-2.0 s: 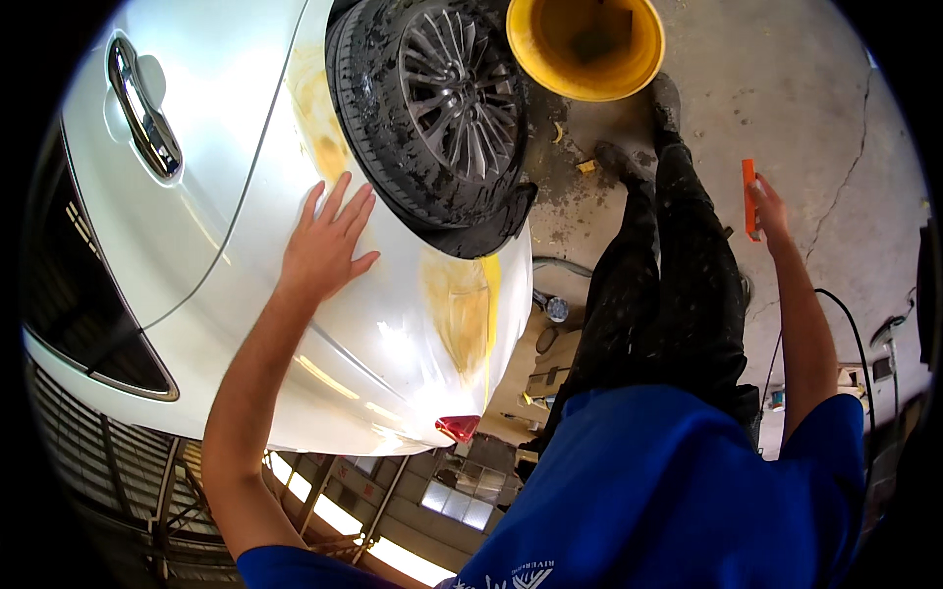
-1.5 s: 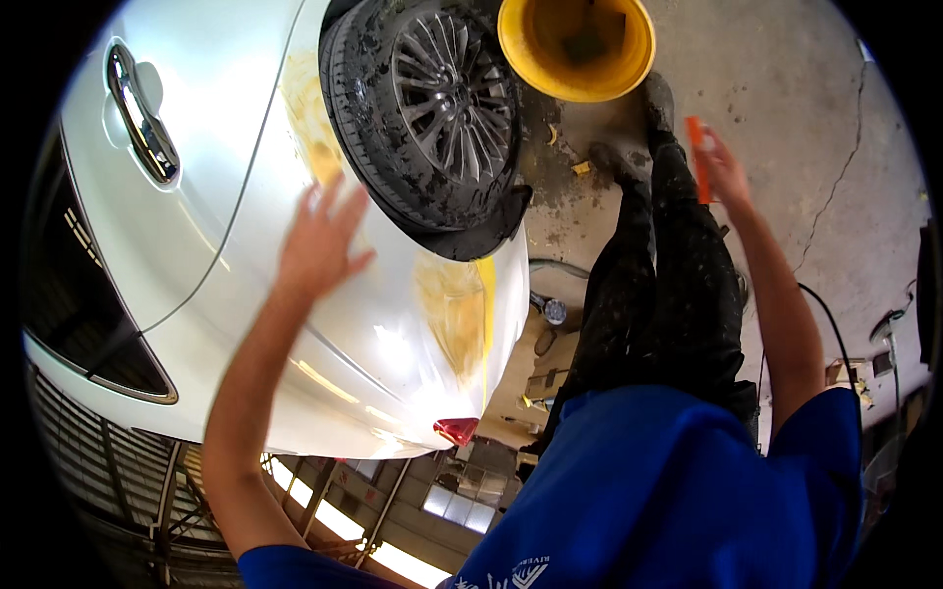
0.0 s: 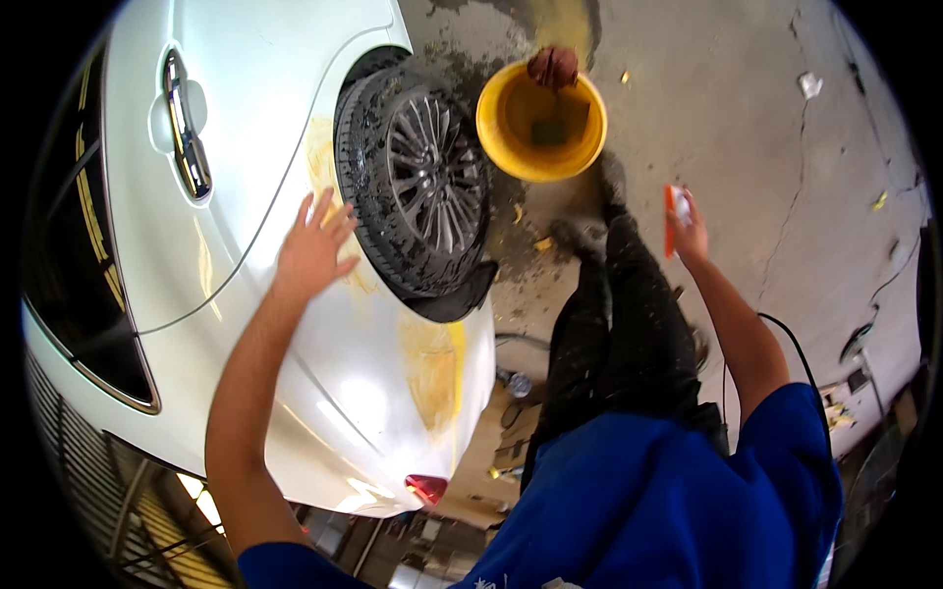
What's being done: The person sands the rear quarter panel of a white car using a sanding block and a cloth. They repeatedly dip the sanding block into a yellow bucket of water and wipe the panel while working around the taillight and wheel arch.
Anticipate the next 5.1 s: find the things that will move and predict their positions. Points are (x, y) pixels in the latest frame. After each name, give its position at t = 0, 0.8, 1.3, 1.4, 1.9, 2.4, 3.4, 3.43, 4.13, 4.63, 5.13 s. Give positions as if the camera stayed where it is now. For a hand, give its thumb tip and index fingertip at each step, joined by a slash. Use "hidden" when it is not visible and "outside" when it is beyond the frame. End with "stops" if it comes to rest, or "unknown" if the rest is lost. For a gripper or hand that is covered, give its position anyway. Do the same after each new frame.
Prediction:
orange sanding block: (672, 221) (766, 224) (774, 208) (758, 173) outside (727, 14) (451, 230) (447, 220) (701, 434) (728, 431) (591, 392)
white car rear door: (184, 96) (184, 96) (184, 96) (184, 96) (184, 96) (184, 96) (184, 96) (184, 96) (131, 62) (146, 59) hidden
left hand: (351, 261)/(347, 220) (536, 419)/(527, 407) (610, 440)/(612, 436) (621, 432)/(622, 427) (614, 415)/(615, 408) (683, 415)/(681, 410) (453, 252)/(466, 198) (448, 244)/(464, 191) (688, 437)/(704, 412) (722, 429)/(732, 417) (590, 392)/(588, 392)
right hand: (663, 213)/(678, 194) (753, 221)/(761, 193) (760, 200)/(764, 170) (735, 158)/(743, 136) outside outside/(709, 13) (401, 250)/(386, 163) (398, 242)/(383, 158) (192, 72)/(168, 88) (206, 68)/(190, 85) unknown

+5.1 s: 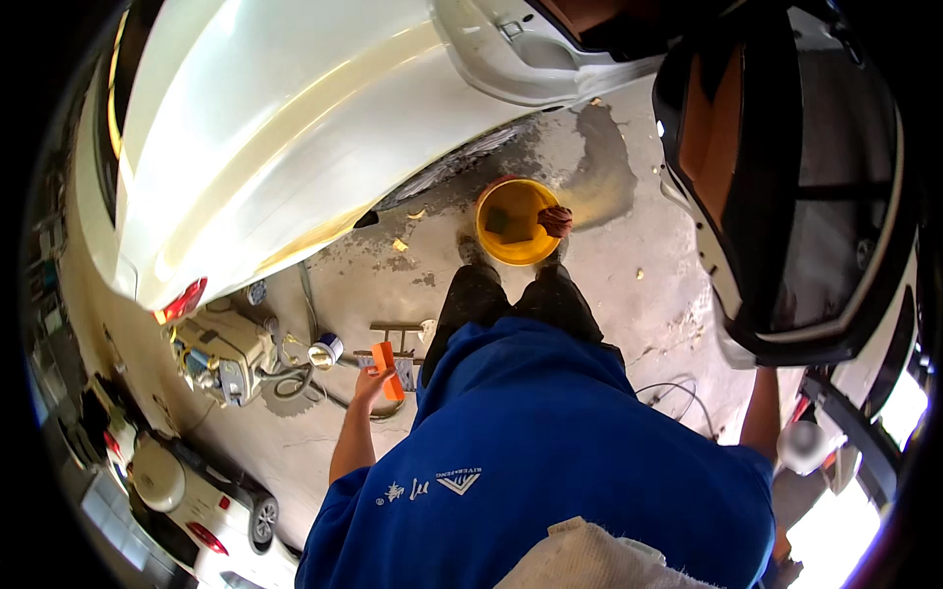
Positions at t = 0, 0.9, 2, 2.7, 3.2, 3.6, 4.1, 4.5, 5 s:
orange sanding block: (387, 370) (429, 369) (423, 375) (481, 251) (510, 232) (511, 223) (512, 214) stops
brown cloth: (554, 221) (554, 221) (554, 221) (554, 221) (554, 221) (554, 221) (554, 221) (554, 221) (524, 228)
sandpaper sheet, dark grey with yellow back: hidden hidden hidden hidden hidden (486, 230) (495, 244) (496, 265) (513, 261)
white car rear door: (766, 191) (794, 250) stops
left hand: (396, 368)/(378, 368) (435, 366)/(403, 359) (426, 366)/(392, 365) (479, 262)/(468, 238) (508, 241)/(492, 229) (493, 218)/(486, 202) (492, 233)/(490, 229) (533, 242)/(537, 215) (525, 238)/(523, 227)
right hand: (758, 311)/(768, 299) (731, 314)/(742, 308) (652, 296)/(650, 295) (558, 312)/(560, 304) (507, 254)/(512, 252) (500, 231)/(504, 226) (502, 239)/(501, 242) (508, 256)/(507, 253) (512, 258)/(512, 251)

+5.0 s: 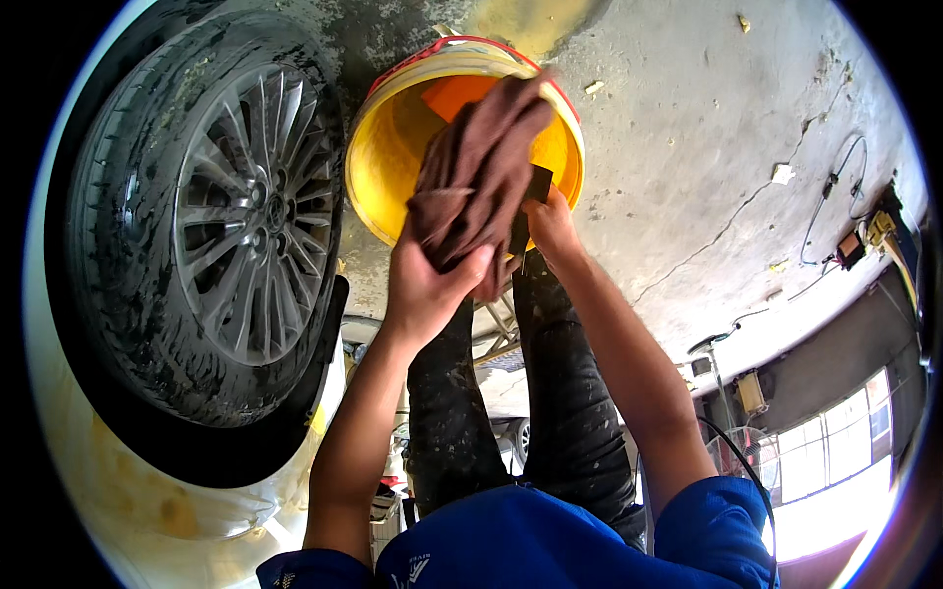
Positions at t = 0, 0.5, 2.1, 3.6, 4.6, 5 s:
brown cloth: (474, 174) (443, 153) (453, 176) (484, 338) (505, 489) (463, 546)
sandpaper sheet, dark grey with yellow back: (530, 199) (504, 157) (487, 220) (628, 194) (509, 497) outside
left hand: (488, 248)/(465, 197) (458, 181)/(408, 152) (438, 117)/(462, 122) (473, 309)/(489, 289) (438, 554)/(417, 395) (395, 545)/(429, 531)
right hand: (522, 198)/(514, 175) (509, 151)/(519, 130) (472, 215)/(464, 213) (656, 181)/(650, 141) (568, 538)/(401, 499) outside

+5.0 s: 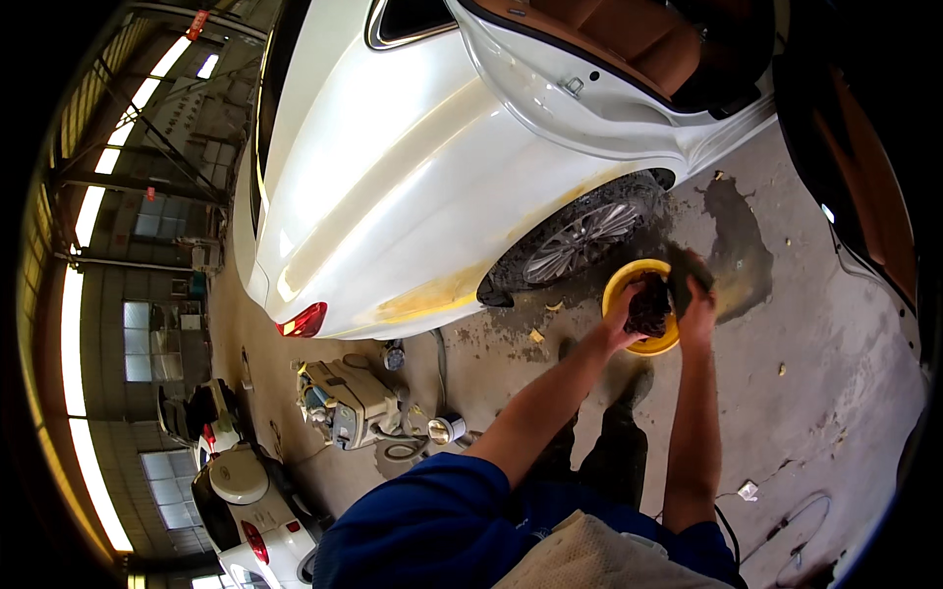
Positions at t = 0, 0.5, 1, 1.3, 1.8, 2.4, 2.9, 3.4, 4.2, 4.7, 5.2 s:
brown cloth: (647, 305) (649, 298) (649, 296) (652, 296) (660, 303) (632, 289) (450, 208) (272, 115) (285, 84) (311, 71) (299, 105)
sandpaper sheet, dark grey with yellow back: (688, 278) (726, 388) (722, 426) (718, 452) (708, 495) (713, 496) (717, 496) (398, 117) (367, 114) (358, 133) (367, 133)
left hand: (640, 282)/(660, 284) (637, 281)/(651, 284) (647, 265)/(662, 269) (648, 264)/(663, 268) (662, 266)/(674, 273) (626, 251)/(647, 257) (419, 180)/(458, 174) (267, 116)/(277, 87) (295, 94)/(277, 67) (320, 79)/(313, 57) (310, 117)/(297, 93)
right hand: (689, 282)/(687, 255) (714, 385)/(710, 377) (717, 472)/(717, 462) (718, 454)/(716, 442) (708, 507)/(703, 510) (716, 563)/(722, 551) (723, 474)/(717, 466) (408, 147)/(398, 100) (328, 111)/(341, 83) (328, 127)/(342, 98) (333, 124)/(358, 97)

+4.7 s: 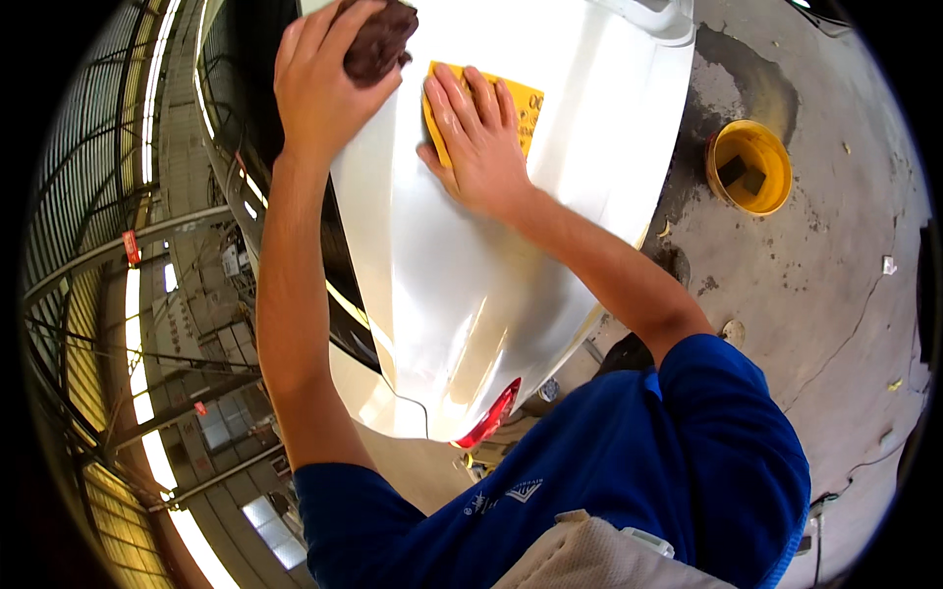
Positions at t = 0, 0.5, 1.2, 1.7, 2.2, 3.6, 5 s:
brown cloth: (374, 40) (374, 111) (398, 130) (514, 48) (461, 75) (433, 410) (485, 419)
sandpaper sheet, dark grey with yellow back: (489, 115) (501, 109) (556, 218) (638, 219) (717, 400) (762, 425) (751, 422)
left hand: (386, 57)/(382, 2) (390, 133)/(376, 75) (408, 143)/(404, 98) (502, 60)/(508, 13) (454, 103)/(468, 47) (444, 410)/(433, 409) (490, 419)/(487, 418)
right hand: (423, 140)/(434, 76) (428, 130)/(454, 67) (493, 227)/(516, 175) (658, 212)/(670, 184) (739, 395)/(733, 404) (779, 426)/(776, 424) (765, 416)/(766, 413)

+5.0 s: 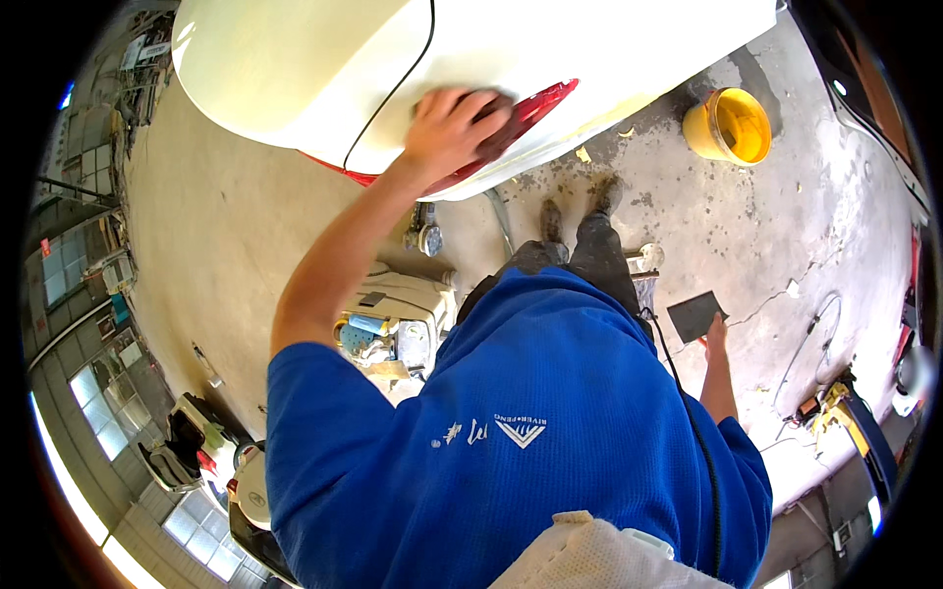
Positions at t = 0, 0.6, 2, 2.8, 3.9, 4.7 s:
brown cloth: (489, 124) (416, 165) outside outside (743, 10) (626, 77)
sandpaper sheet, dark grey with yellow back: (695, 317) (690, 318) (693, 296) (701, 294) (682, 329) (686, 311)
left hand: (487, 135)/(506, 113) (429, 175)/(419, 147) outside outside (738, 14)/(752, 7) (614, 83)/(638, 74)
right hand: (717, 309)/(709, 313) (708, 315)/(698, 318) (715, 298)/(703, 299) (721, 296)/(707, 299) (703, 332)/(691, 333) (706, 313)/(694, 315)

